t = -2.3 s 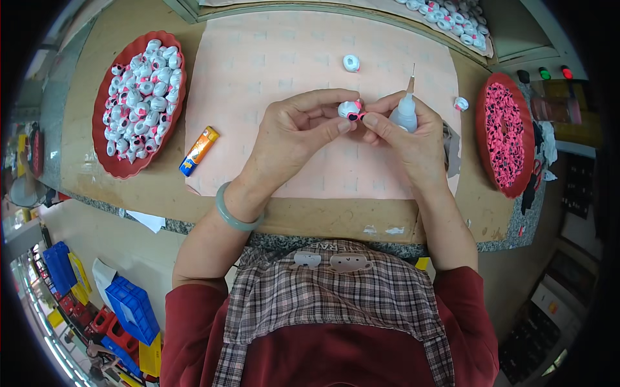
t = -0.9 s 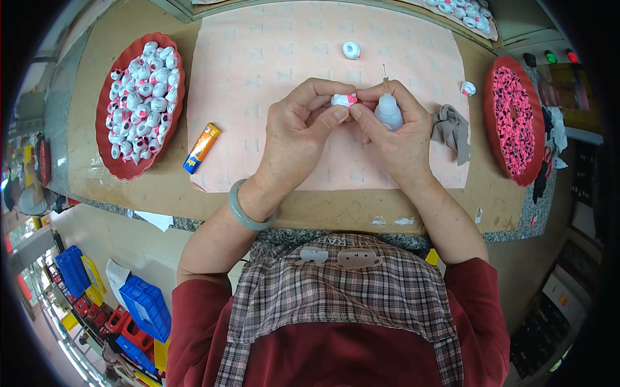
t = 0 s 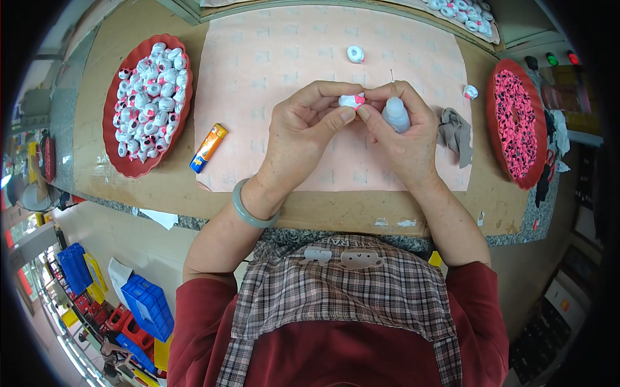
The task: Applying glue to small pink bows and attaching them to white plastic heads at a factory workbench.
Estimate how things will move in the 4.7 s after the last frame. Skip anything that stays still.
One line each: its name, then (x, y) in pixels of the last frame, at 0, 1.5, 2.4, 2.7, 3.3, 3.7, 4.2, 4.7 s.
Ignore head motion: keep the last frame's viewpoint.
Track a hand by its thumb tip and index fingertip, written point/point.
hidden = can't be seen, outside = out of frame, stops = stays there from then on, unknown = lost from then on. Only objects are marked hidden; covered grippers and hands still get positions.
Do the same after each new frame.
clear glue bottle with needle tip: (395, 113) (426, 96) (414, 91) (413, 86) (417, 93) (415, 98) (408, 101) (433, 91)
white plastic cat head: (351, 101) (337, 74) hidden hidden hidden hidden hidden hidden
white plastic cat head: (356, 54) (356, 54) (356, 54) (356, 54) (356, 54) (356, 54) (352, 56) (348, 75)
left hand: (352, 109)/(358, 88) (335, 83)/(342, 69) (321, 57)/(317, 42) (338, 68)/(336, 58) (333, 68)/(333, 63) (307, 55)/(317, 35) (358, 64)/(359, 43) (357, 91)/(360, 61)
right hand: (363, 109)/(371, 100) (399, 84)/(394, 79) (383, 81)/(386, 82) (381, 78)/(380, 74) (389, 87)/(387, 84) (386, 93)/(384, 89) (396, 87)/(390, 74) (421, 87)/(434, 66)

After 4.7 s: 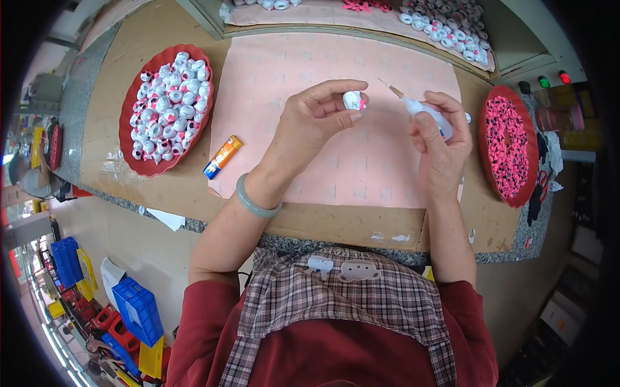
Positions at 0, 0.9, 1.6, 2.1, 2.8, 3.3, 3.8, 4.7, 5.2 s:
clear glue bottle with needle tip: (427, 117) (445, 119) (441, 129) stops
white plastic cat head: (354, 101) (365, 111) (367, 111) (366, 110) (364, 109) (367, 112) (368, 114) (364, 112) (363, 112)
right hand: (417, 114)/(429, 95) (461, 122)/(458, 97) (446, 134)/(456, 106) stops

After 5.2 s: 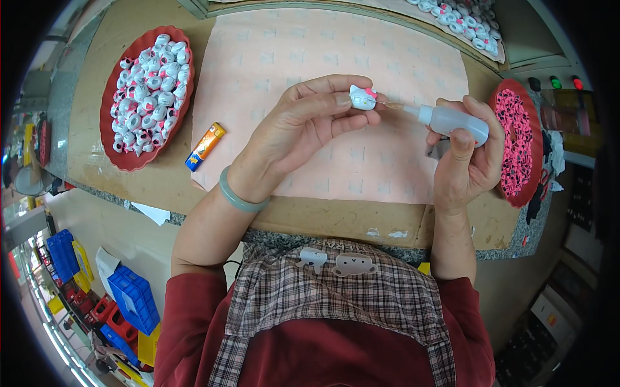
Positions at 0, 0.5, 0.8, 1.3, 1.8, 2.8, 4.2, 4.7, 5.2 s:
clear glue bottle with needle tip: (454, 123) (455, 123) (453, 123) (454, 122) (450, 120) outside (409, 67) (389, 48) (308, 45)
white plastic cat head: (362, 98) (361, 96) (360, 95) (359, 94) (364, 99) (357, 89) (312, 48) (234, 24) (185, 25)
right hand: (463, 128)/(470, 97) (464, 129)/(470, 98) (463, 128)/(468, 97) (464, 127)/(469, 96) (460, 123)/(462, 91) outside (377, 70)/(377, 67) (367, 56)/(363, 52) (292, 59)/(294, 51)

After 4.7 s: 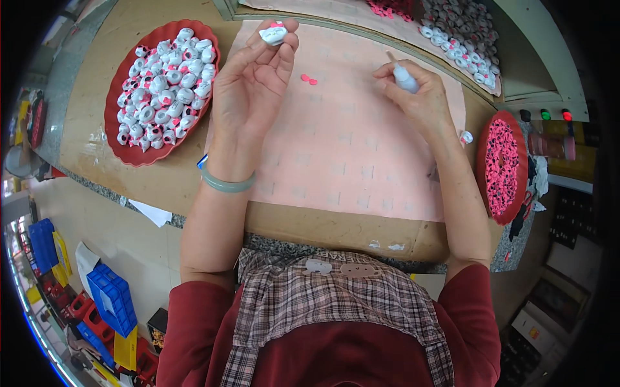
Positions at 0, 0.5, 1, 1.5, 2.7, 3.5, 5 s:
clear glue bottle with needle tip: (404, 78) (332, 66) (350, 66) (416, 105) (416, 130) (416, 138) (407, 134)
white plastic cat head: (273, 34) (229, 24) (230, 23) (341, 74) (371, 114) (377, 113) (368, 117)
small pink and black bow piece: (309, 79) (304, 80) (316, 86) (378, 106) (383, 123) (388, 120) hidden
left hand: (255, 44)/(273, 21) (212, 38)/(223, 9) (214, 38)/(223, 9) (322, 75)/(340, 54) (373, 127)/(380, 105) (375, 121)/(383, 104) (370, 124)/(377, 109)
right hand: (384, 84)/(380, 79) (315, 77)/(317, 69) (328, 85)/(330, 82) (385, 111)/(387, 99) (382, 126)/(396, 120) (383, 125)/(396, 110) (376, 124)/(385, 119)

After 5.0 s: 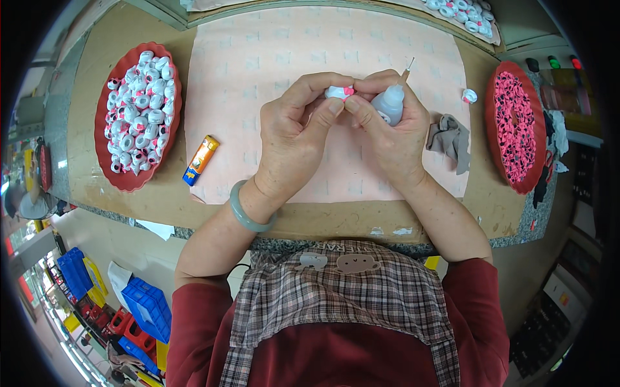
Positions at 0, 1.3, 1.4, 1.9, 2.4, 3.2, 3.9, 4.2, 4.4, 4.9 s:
clear glue bottle with needle tip: (389, 104) (392, 122) (393, 120) (392, 100) (396, 86) (409, 93) (392, 87) (382, 91) (379, 92) (372, 95)
white plastic cat head: (338, 93) (338, 91) (339, 91) (345, 92) (346, 87) (326, 76) hidden hidden hidden hidden
small pink and black bow piece: hidden (337, 99) (339, 99) (347, 101) (346, 96) (334, 80) hidden hidden hidden hidden
left hand: (341, 100)/(347, 81) (324, 92)/(348, 70) (326, 88)/(346, 66) (342, 102)/(352, 77) (349, 108)/(352, 73) (322, 85)/(321, 60) (234, 2)/outside outside outside outside
right hand: (350, 98)/(360, 91) (344, 120)/(359, 93) (346, 115)/(362, 90) (354, 100)/(365, 89) (361, 88)/(364, 75) (375, 90)/(375, 77) (365, 85)/(364, 73) (354, 94)/(351, 83) (349, 97)/(348, 86) (344, 99)/(344, 88)

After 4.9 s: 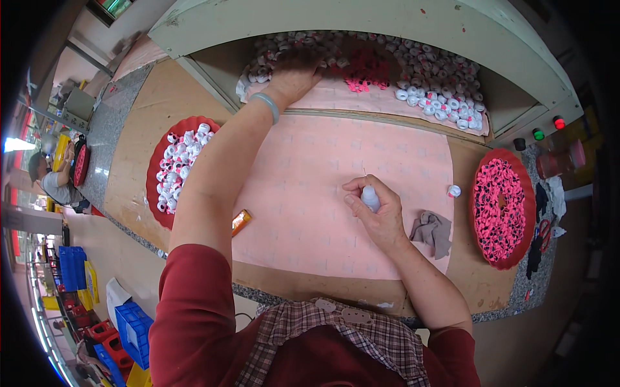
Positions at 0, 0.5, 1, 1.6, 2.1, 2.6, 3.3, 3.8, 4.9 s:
clear glue bottle with needle tip: (369, 197) (365, 199) (399, 183) (397, 178) (392, 179) (423, 197) (411, 213) stops
white plastic cat head: hidden hidden (348, 167) (343, 177) (347, 192) (342, 189) (345, 193) stops
left hand: (320, 71)/(322, 54) (315, 52)/(314, 36) (337, 170)/(346, 153) (342, 185)/(350, 171) (348, 206)/(358, 179) (338, 200)/(345, 174) (342, 204)/(350, 180) (341, 202)/(349, 180) (336, 198)/(348, 181)
right hand: (348, 200)/(349, 191) (344, 200)/(345, 193) (375, 179)/(377, 173) (380, 175)/(384, 158) (391, 178)/(392, 158) (419, 198)/(431, 169) (414, 218)/(428, 183) (411, 217)/(423, 184) (405, 218)/(423, 189)

